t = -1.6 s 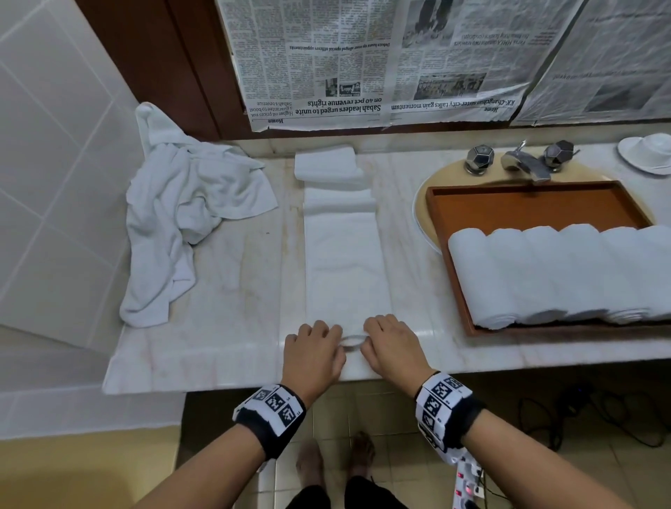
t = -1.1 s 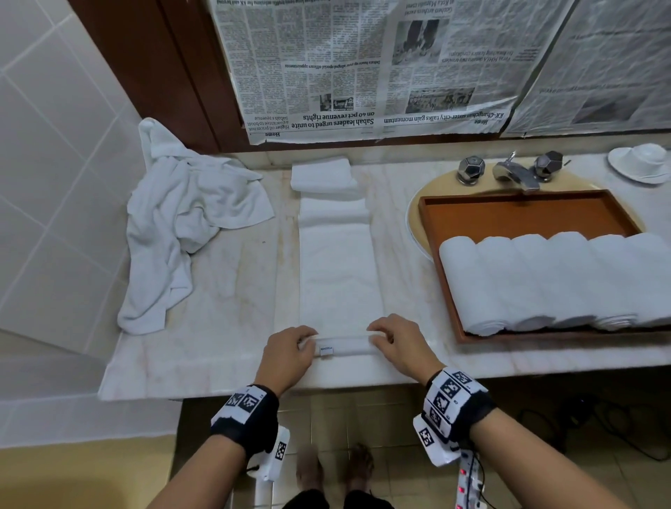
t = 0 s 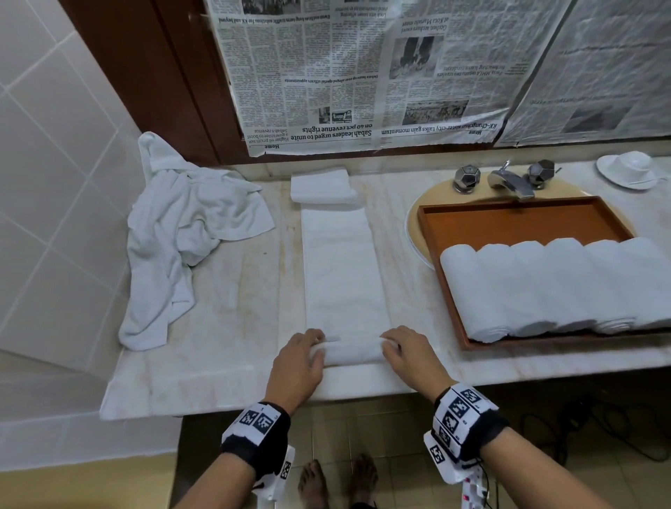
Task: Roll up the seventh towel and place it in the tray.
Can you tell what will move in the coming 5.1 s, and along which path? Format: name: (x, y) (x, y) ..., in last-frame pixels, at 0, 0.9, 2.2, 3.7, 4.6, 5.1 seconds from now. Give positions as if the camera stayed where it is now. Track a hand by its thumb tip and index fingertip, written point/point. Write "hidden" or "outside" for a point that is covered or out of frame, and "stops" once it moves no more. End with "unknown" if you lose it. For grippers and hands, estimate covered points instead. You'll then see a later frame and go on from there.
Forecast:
white hand towel: (340, 278) (340, 277) (339, 275) (337, 281) (339, 281) (339, 293)
left hand: (321, 352)/(324, 339) (320, 348)/(317, 341) (322, 344)/(316, 336) (331, 342)/(317, 341) (337, 346)/(335, 334) (343, 364)/(335, 348)
right hand: (387, 343)/(380, 338) (378, 343)/(378, 334) (373, 343)/(371, 337) (359, 345)/(363, 342) (349, 356)/(356, 336) (356, 390)/(360, 357)

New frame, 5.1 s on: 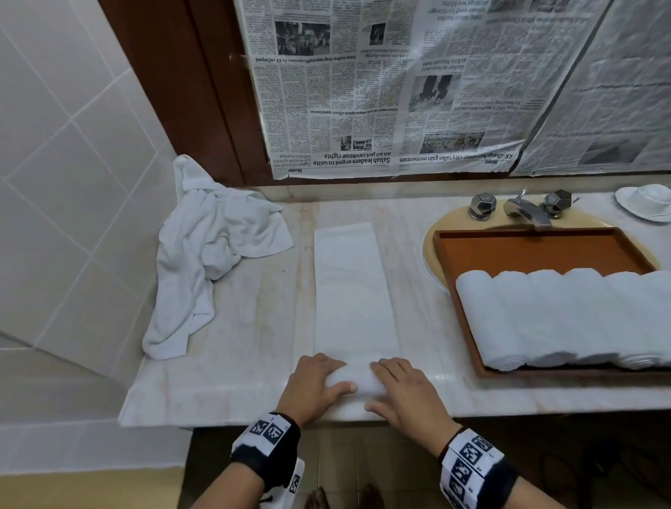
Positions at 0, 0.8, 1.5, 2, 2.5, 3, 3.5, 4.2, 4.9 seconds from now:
white hand towel: (354, 313) (355, 314) (352, 320) (351, 327) (352, 325) (353, 334) (354, 339) (353, 337) (356, 352)
left hand: (356, 384)/(349, 368) (349, 364)/(342, 347) (351, 380)/(343, 354) (357, 391)/(352, 365) (355, 382)/(349, 353) (352, 368)/(347, 358) (349, 395)/(343, 357) (353, 378)/(349, 353) (356, 387)/(353, 368)
right hand: (369, 413)/(374, 379) (365, 399)/(369, 362) (363, 410)/(370, 370) (367, 390)/(372, 366) (358, 378)/(363, 350) (357, 399)/(370, 371) (358, 374)/(363, 356) (359, 384)/(367, 361) (361, 407)/(371, 367)

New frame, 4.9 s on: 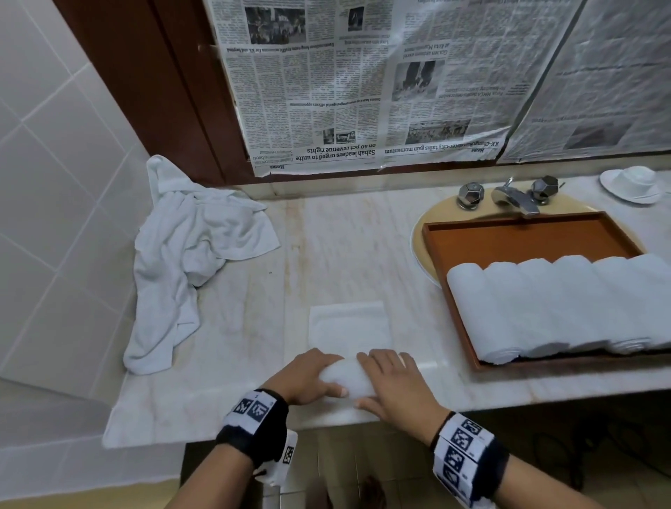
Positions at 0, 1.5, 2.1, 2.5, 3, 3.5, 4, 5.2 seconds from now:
white hand towel: (349, 354) (352, 363) (344, 362) (349, 382) (412, 324) (466, 249) (465, 268) (464, 266)
left hand: (350, 391)/(346, 371) (354, 382)/(343, 350) (347, 342)/(326, 350) (354, 378)/(327, 380) (409, 320)/(403, 302) (476, 225)/(471, 221) (477, 241)/(472, 245) (464, 234)/(460, 245)
right hand: (356, 410)/(365, 368) (359, 386)/(361, 346) (360, 379)/(357, 333) (366, 404)/(369, 362) (435, 344)/(432, 303) (509, 240)/(499, 219) (507, 254)/(495, 240) (503, 238)/(504, 232)

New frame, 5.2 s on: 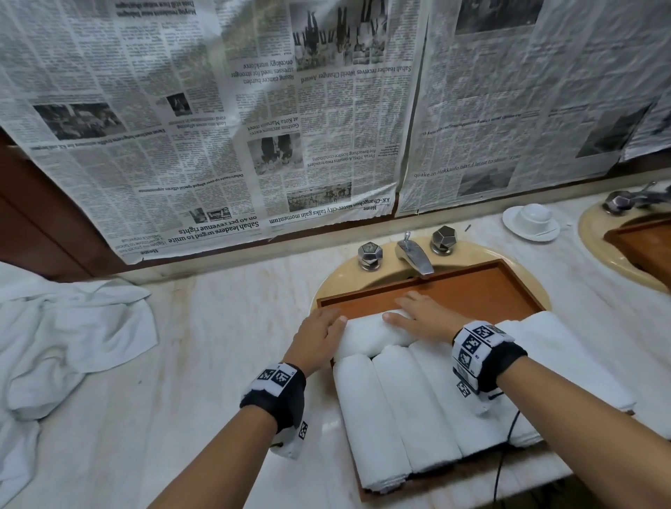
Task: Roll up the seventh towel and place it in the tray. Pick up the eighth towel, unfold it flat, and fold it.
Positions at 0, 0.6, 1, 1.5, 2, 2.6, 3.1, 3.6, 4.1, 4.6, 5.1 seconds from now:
white hand towel with label: (31, 362) (31, 362) (31, 362) (81, 347) (96, 361) (76, 378) (102, 386) (107, 389) (83, 394) (73, 394) (95, 426)
left hand: (343, 318)/(344, 327) (225, 373)/(226, 357) (72, 450)/(80, 426) outside outside outside outside outside outside outside outside
right hand: (386, 316)/(396, 301) (268, 376)/(284, 334) (120, 435)/(148, 390) (48, 393)/(70, 363) (26, 357)/(40, 337) (20, 335)/(44, 346) (45, 334)/(41, 337) (75, 297)/(66, 287) (75, 309)/(68, 299) (85, 318)/(70, 316) (7, 490)/(9, 490)

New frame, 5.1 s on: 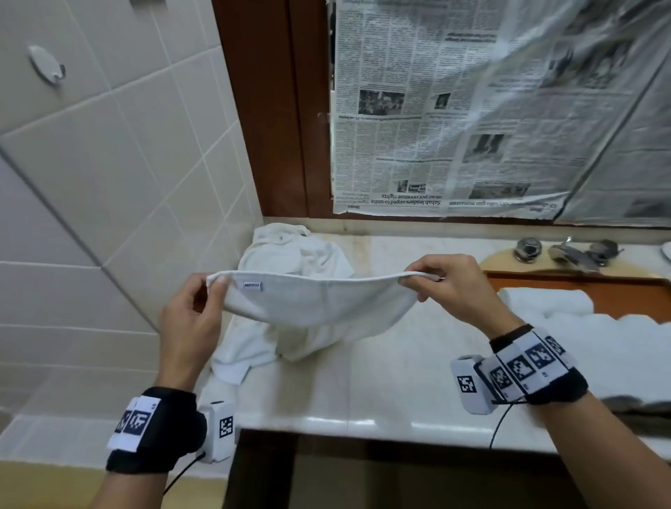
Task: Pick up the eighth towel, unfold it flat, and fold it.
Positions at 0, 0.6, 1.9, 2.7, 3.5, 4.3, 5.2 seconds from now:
white hand towel with label: (315, 313) (340, 379) (431, 484) (397, 427) (395, 405) (403, 456) (416, 388)
left hand: (222, 279)/(228, 289) (295, 342)/(291, 355) (364, 405)/(362, 416) (312, 333)/(314, 336) (319, 318)/(322, 323) (314, 370)/(316, 381) (335, 297)/(331, 309)
right hand: (405, 280)/(405, 281) (387, 345)/(388, 352) (476, 413)/(483, 426) (504, 354)/(502, 356) (487, 337)/(485, 339) (541, 396)/(534, 396) (505, 309)/(501, 310)

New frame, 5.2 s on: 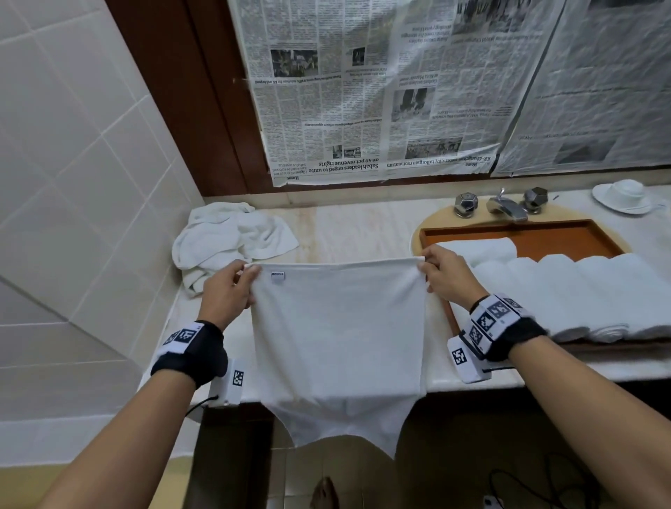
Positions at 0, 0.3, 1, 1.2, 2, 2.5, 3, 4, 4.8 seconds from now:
white hand towel with label: (340, 344) (334, 325) (335, 289) (333, 285) (334, 299) (335, 308) (332, 304) (342, 302) (340, 307)
left hand: (254, 266)/(253, 278) (261, 239)/(262, 248) (281, 221)/(277, 233) (282, 218)/(275, 225) (299, 288)/(288, 277) (305, 301)/(292, 284) (331, 308)/(327, 288) (388, 324)/(385, 301) (387, 333)/(388, 309)
right hand: (422, 260)/(419, 262) (407, 235)/(404, 237) (385, 215)/(382, 215) (383, 209)/(380, 209) (395, 287)/(395, 275) (398, 311)/(399, 301) (363, 305)/(378, 288) (419, 349)/(419, 344) (427, 367)/(425, 361)

